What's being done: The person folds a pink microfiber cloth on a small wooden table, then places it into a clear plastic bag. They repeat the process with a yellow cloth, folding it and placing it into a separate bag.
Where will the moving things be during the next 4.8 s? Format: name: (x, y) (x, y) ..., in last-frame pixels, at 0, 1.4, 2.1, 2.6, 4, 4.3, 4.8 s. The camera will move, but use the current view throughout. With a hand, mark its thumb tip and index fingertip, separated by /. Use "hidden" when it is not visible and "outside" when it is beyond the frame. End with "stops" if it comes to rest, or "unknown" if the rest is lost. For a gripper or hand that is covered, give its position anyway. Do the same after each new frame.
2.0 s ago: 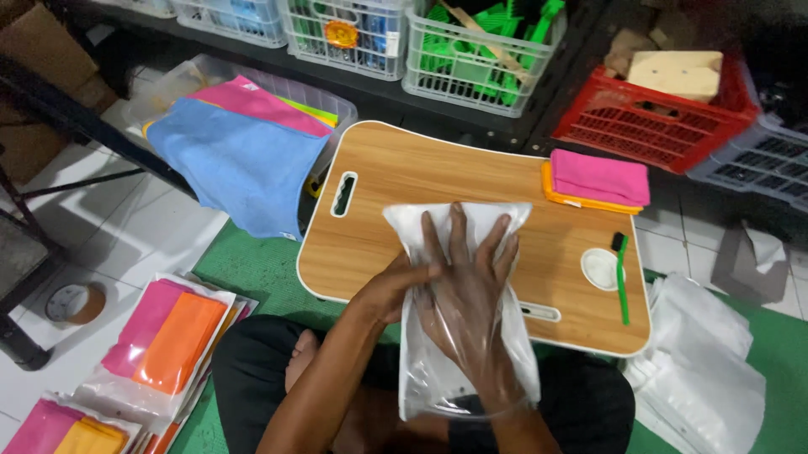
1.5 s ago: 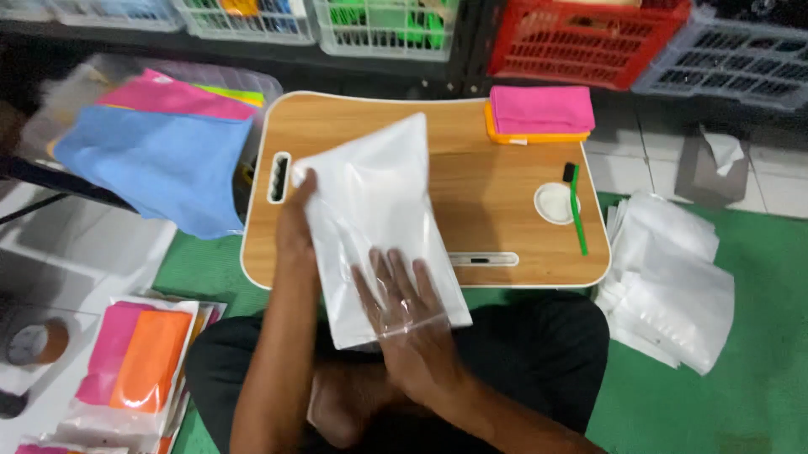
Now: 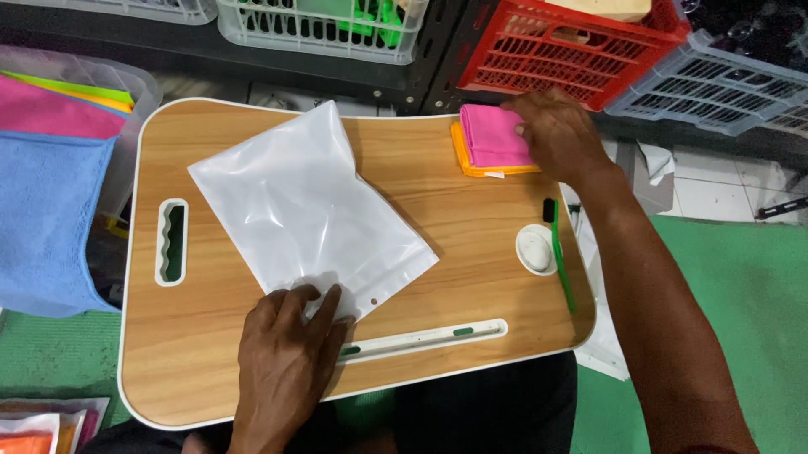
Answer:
folded pink microfiber cloth: (505, 135) (372, 342) (364, 355) (347, 337) (403, 367) (370, 379) (364, 391)
left hand: (341, 318)/(333, 289) (347, 314)/(313, 299) (333, 327)/(314, 314) (323, 330)/(307, 323) (340, 389)/(331, 304) (360, 368)/(331, 325) (322, 363)/(305, 340)
right hand: (522, 129)/(505, 103) (387, 334)/(377, 283) (364, 367)/(379, 315) (363, 380)/(353, 353) (414, 379)/(402, 364) (405, 401)/(386, 347) (413, 401)/(381, 359)

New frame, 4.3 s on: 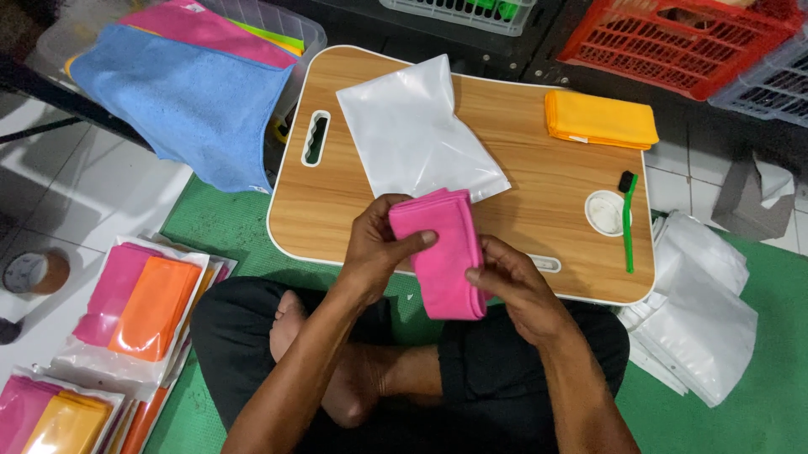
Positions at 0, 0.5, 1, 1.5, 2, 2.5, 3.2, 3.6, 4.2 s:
folded pink microfiber cloth: (442, 253) (435, 260) (430, 272) (442, 277) (449, 293) (441, 227) (440, 228) (435, 230) (443, 231)
left hand: (437, 239)/(421, 208) (408, 235)/(398, 221) (379, 276)/(372, 244) (393, 259)/(395, 249) (452, 283)/(448, 250) (425, 197)/(419, 189) (426, 190)/(415, 187) (415, 190)/(407, 188) (399, 187)/(417, 182)
right hand: (465, 275)/(458, 238) (474, 268)/(455, 233) (488, 250)/(487, 231) (508, 247)/(498, 242) (470, 233)/(465, 226) (457, 198)/(453, 201) (450, 202)/(447, 208) (450, 202)/(443, 208) (465, 198)/(454, 213)

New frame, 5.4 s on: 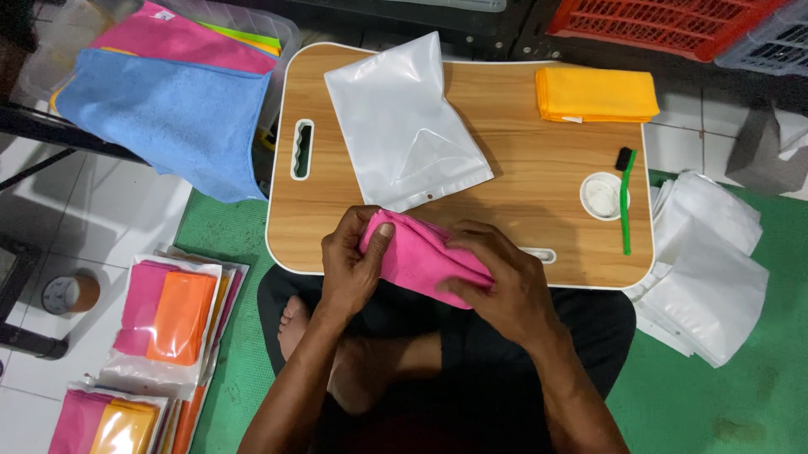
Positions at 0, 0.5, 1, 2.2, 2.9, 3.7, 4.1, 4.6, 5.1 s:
folded pink microfiber cloth: (427, 259) (417, 273) (412, 286) (441, 328) (436, 305) (445, 292) (456, 289) (446, 237) (489, 243)
left hand: (387, 224)/(389, 218) (368, 227)/(375, 220) (363, 240)/(371, 239) (401, 317)/(407, 286) (394, 260)/(406, 249) (430, 300)/(431, 302) (451, 296)/(447, 279) (443, 225)/(434, 219) (405, 227)/(404, 202)
right hand: (436, 283)/(443, 243) (457, 255)/(459, 263) (442, 279)/(452, 282) (483, 314)/(475, 302) (476, 285)/(458, 289) (479, 249)/(492, 223) (471, 278)/(476, 247) (420, 288)/(449, 246) (492, 251)/(493, 231)

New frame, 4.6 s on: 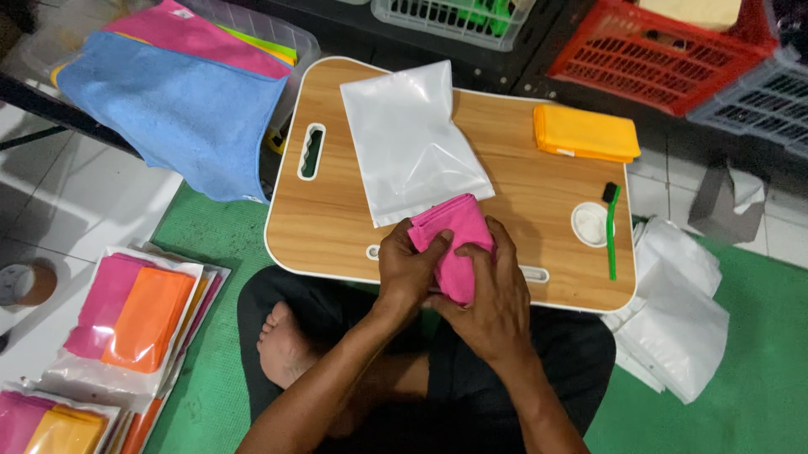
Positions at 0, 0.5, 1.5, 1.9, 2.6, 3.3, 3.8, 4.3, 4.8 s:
clear plastic bag with white backing: (410, 143) (410, 143) (414, 153) (426, 164) (418, 151) (433, 148) (406, 141) (408, 136) (415, 128)
folded pink microfiber cloth: (454, 243) (493, 255) (501, 254) (448, 255) (446, 237) (423, 202) (414, 193) (399, 190) (399, 150)
left hand: (452, 233)/(442, 227) (411, 235)/(413, 208) (397, 222)/(391, 233) (418, 237)/(408, 243) (414, 219)/(417, 220) (413, 216)/(413, 219) (405, 206)/(377, 175) (366, 153)/(414, 154) (398, 169)/(405, 135)
right hand: (427, 292)/(460, 251) (495, 263)/(497, 244) (502, 255)/(502, 222) (471, 269)/(458, 238) (465, 262)/(446, 222) (425, 241)/(427, 237) (415, 217)/(410, 201) (384, 225)/(373, 184) (379, 176)/(391, 122)

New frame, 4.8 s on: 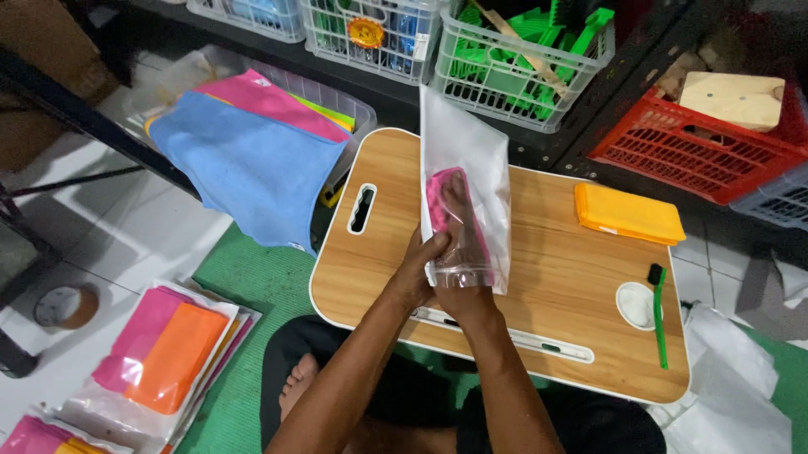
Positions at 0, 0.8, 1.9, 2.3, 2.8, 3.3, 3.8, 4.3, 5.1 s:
clear plastic bag with white backing: (465, 197) (448, 222) (471, 261) (477, 264) (472, 260) (478, 272) (470, 261) (460, 261) (450, 250)
folded pink microfiber cloth: (452, 217) (439, 243) (445, 235) (452, 241) (454, 247) (464, 260) (458, 243) (449, 246) (433, 259)
left hand: (449, 234)/(454, 202) (380, 205)/(452, 204) (422, 200)/(450, 203) (434, 201)/(465, 209) (432, 205)/(454, 208) (446, 214)/(454, 199) (445, 220)/(451, 209) (428, 218)/(442, 220) (408, 213)/(416, 219)
right hand: (430, 239)/(448, 191) (424, 279)/(425, 241) (429, 247)/(440, 206) (431, 255)/(447, 207) (435, 257)/(438, 206) (437, 271)/(449, 224) (426, 264)/(444, 225) (421, 259)/(452, 224) (415, 328)/(427, 256)

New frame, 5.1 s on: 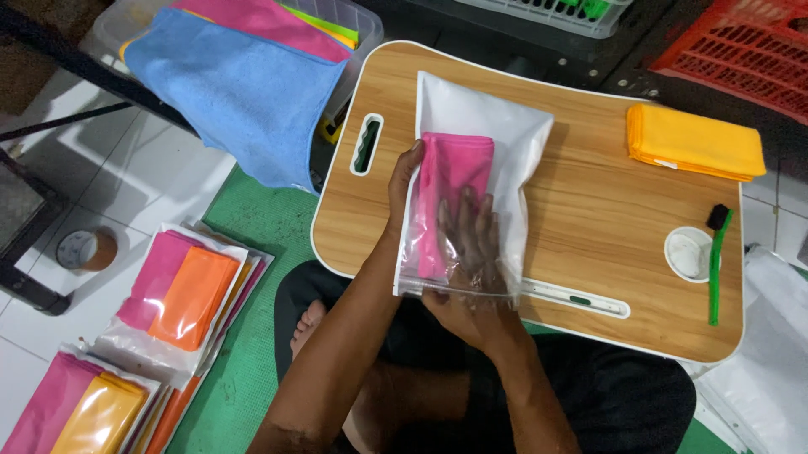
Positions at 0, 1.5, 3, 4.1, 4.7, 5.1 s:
clear plastic bag with white backing: (470, 192) (452, 199) (429, 191) (424, 193) (419, 180) (419, 180)
folded pink microfiber cloth: (449, 202) (424, 224) (416, 219) (423, 226) (427, 187) (427, 187)
folded yellow microfiber cloth: (694, 143) (694, 143) (694, 143) (694, 143) (675, 143) (694, 145)
left hand: (421, 147)/(431, 154) (430, 182)/(408, 158) (406, 184)/(422, 153) (453, 200)/(444, 149) (484, 242)/(501, 184) (582, 234)/(562, 142)
right hand: (429, 279)/(441, 199) (406, 310)/(412, 238) (406, 304)/(413, 275) (452, 312)/(445, 282) (680, 140)/(683, 106) (710, 141)/(721, 124)

